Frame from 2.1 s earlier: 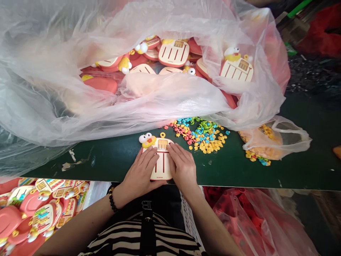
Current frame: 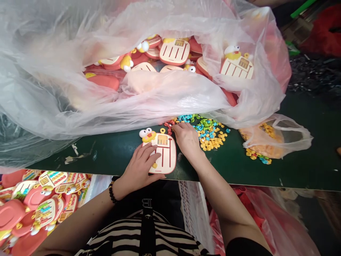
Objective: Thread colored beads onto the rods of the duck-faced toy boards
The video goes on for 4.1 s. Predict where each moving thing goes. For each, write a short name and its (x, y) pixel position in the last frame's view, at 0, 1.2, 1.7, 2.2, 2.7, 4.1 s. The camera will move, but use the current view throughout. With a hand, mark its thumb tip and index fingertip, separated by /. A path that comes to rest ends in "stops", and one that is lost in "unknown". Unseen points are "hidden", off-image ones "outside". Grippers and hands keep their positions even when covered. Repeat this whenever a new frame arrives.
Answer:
right hand: (174, 128)/(171, 130) (174, 124)/(170, 123) (170, 147)/(164, 144) (170, 154)/(162, 148) (195, 138)/(189, 135) (185, 122)/(182, 119)

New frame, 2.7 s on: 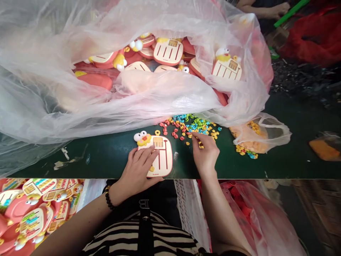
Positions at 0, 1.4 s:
right hand: (189, 136)/(184, 134) (180, 121)/(176, 118)

